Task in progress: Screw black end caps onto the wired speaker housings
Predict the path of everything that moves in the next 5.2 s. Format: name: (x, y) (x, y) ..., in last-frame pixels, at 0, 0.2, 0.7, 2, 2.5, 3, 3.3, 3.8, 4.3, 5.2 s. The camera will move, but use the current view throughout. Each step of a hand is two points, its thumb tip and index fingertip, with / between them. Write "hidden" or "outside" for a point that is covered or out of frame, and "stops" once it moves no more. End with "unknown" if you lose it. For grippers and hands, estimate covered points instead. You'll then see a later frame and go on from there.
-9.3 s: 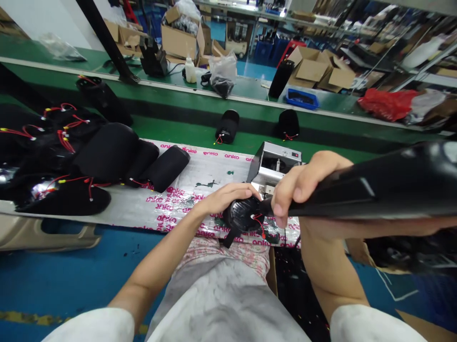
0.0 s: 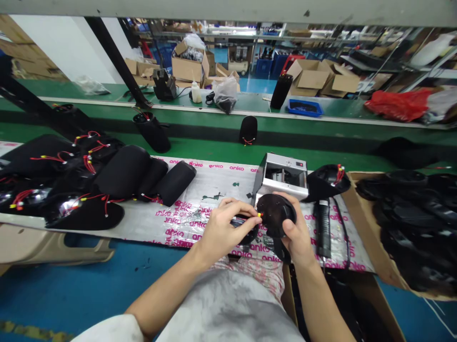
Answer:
black end cap with strap: (276, 215) (276, 216) (277, 215) (275, 218) (275, 216) (257, 222) (241, 224) stops
left hand: (259, 216)/(255, 218) (258, 216)/(258, 217) (257, 213)/(262, 216) (253, 218)/(262, 215) (257, 221)/(260, 219) (247, 219)/(247, 217) (225, 213)/(238, 201) (227, 218)/(236, 203) (221, 222)/(228, 210) (238, 205)/(253, 205)
right hand: (283, 218)/(275, 196) (280, 226)/(274, 195) (285, 219)/(277, 195) (278, 226)/(275, 197) (274, 230)/(272, 195) (253, 246)/(257, 199) (239, 243)/(248, 199) (255, 225)/(259, 211) (255, 226)/(258, 215) (256, 227)/(256, 220)

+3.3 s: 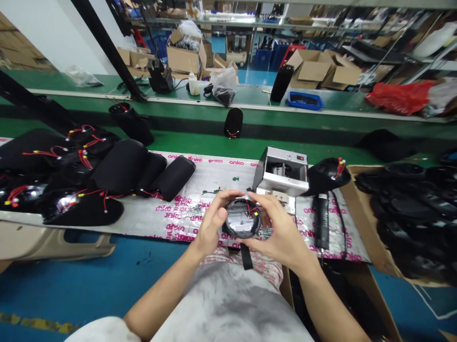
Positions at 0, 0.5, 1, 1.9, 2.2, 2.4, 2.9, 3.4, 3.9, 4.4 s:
left hand: (226, 207)/(239, 195) (228, 212)/(237, 197) (223, 216)/(229, 204) (239, 199)/(254, 198) (238, 198)/(255, 204) (238, 198)/(254, 204) (237, 209)/(255, 203) (240, 248)/(256, 203) (226, 238)/(247, 200) (238, 252)/(246, 201)
right hand: (240, 236)/(249, 193) (256, 219)/(260, 204) (256, 220)/(259, 209) (257, 221)/(257, 213) (248, 240)/(257, 213) (245, 238)/(258, 214) (258, 225)/(261, 213) (256, 222)/(256, 211) (256, 221)/(253, 208) (255, 223)/(251, 210)

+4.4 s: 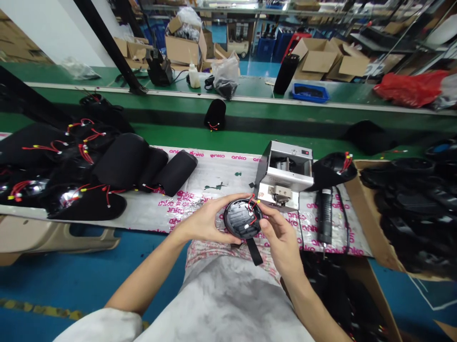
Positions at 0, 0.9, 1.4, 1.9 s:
black electric screwdriver: (325, 217) (325, 217) (330, 217) (430, 240)
left hand: (242, 246)/(250, 196) (248, 193)/(257, 203) (256, 194)/(265, 212) (255, 194)/(264, 211)
right hand: (259, 218)/(254, 205) (261, 221)/(260, 208) (324, 190)/(335, 193) (455, 225)/(402, 200)

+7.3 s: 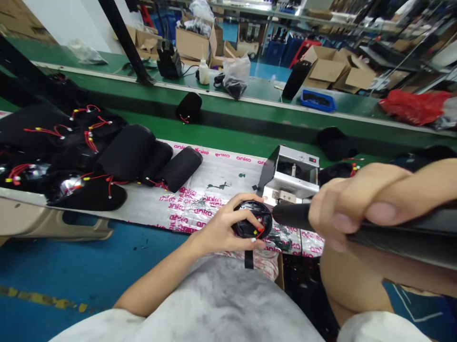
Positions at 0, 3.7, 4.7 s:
black electric screwdriver: (386, 233) (358, 258) (319, 259)
left hand: (265, 250)/(261, 230) (263, 247)/(246, 199) (263, 247)/(249, 200)

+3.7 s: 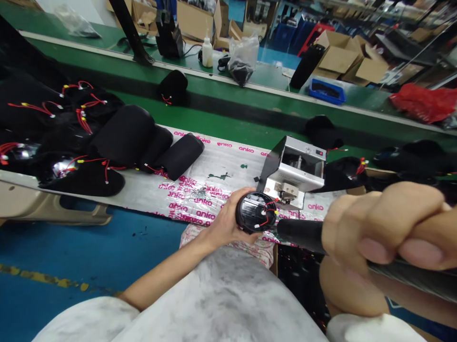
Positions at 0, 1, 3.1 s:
black electric screwdriver: (386, 255) (344, 254) (334, 245)
left hand: (264, 238)/(250, 189) (264, 238)/(252, 191) (251, 229)/(246, 219)
right hand: outside/(420, 261) (346, 258)/(315, 278) (313, 250)/(286, 274)

